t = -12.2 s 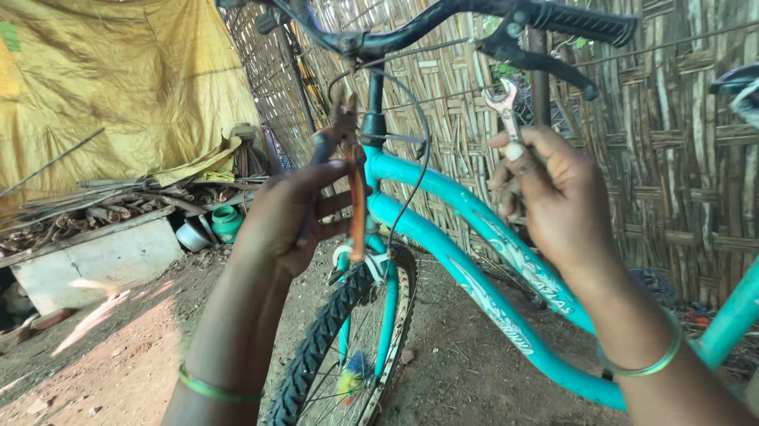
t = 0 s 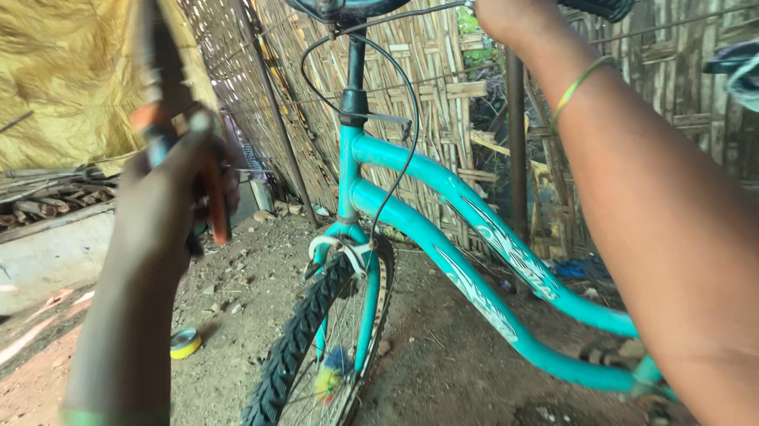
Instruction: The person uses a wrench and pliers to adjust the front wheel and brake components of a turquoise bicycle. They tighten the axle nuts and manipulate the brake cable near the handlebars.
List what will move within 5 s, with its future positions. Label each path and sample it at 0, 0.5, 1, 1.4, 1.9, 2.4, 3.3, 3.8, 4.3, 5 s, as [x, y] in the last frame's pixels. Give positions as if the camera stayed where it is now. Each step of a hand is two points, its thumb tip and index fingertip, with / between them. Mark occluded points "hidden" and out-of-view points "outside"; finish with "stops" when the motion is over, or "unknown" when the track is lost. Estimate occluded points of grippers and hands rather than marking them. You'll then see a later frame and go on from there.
pliers with orange and blue handles: [176, 124] [73, 210] [151, 175] [224, 168] [221, 171] [275, 165] [461, 263] [542, 274] [530, 331] [577, 333]
small silver open-end wrench: hidden hidden hidden outside outside outside [664, 191] [621, 219] [546, 223] [679, 238]
left hand: [204, 125]/[213, 154] [95, 194]/[139, 198] [168, 165]/[222, 186] [233, 150]/[274, 170] [239, 161]/[281, 173] [293, 156]/[319, 181] [486, 272]/[489, 285] [562, 277]/[577, 298] [555, 333]/[544, 317] [607, 345]/[605, 344]
right hand: [484, 2]/[488, 5] [450, 14]/[450, 4] outside [547, 6]/outside outside [594, 31]/[577, 36] [667, 200]/[645, 208] [627, 232]/[614, 236] [556, 234]/[547, 231] [692, 257]/[676, 242]

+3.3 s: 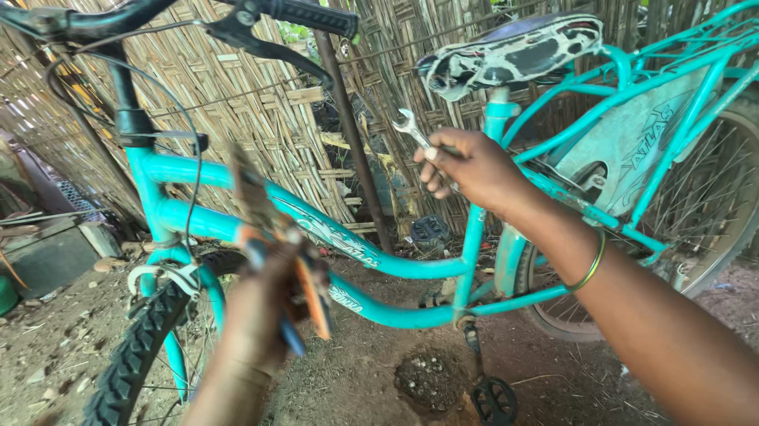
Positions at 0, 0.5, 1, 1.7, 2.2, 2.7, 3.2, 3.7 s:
pliers with orange and blue handles: [273, 237] [361, 231] [388, 284] [422, 274] [431, 256] [405, 226] [410, 235] [409, 235]
small silver open-end wrench: [425, 144] [415, 173] [377, 189] [458, 179] [622, 191] [572, 155] [550, 162] [560, 162]
left hand: [294, 238]/[305, 249] [375, 229]/[392, 242] [406, 279]/[398, 269] [442, 275]/[443, 275] [454, 259]/[445, 261] [422, 224]/[419, 229] stops
right hand: [427, 150]/[418, 159] [420, 182]/[414, 187] [386, 197]/[379, 196] [466, 191]/[458, 183] [655, 196]/[640, 193] [591, 162]/[593, 163] [568, 167]/[566, 166] [573, 166]/[574, 166]

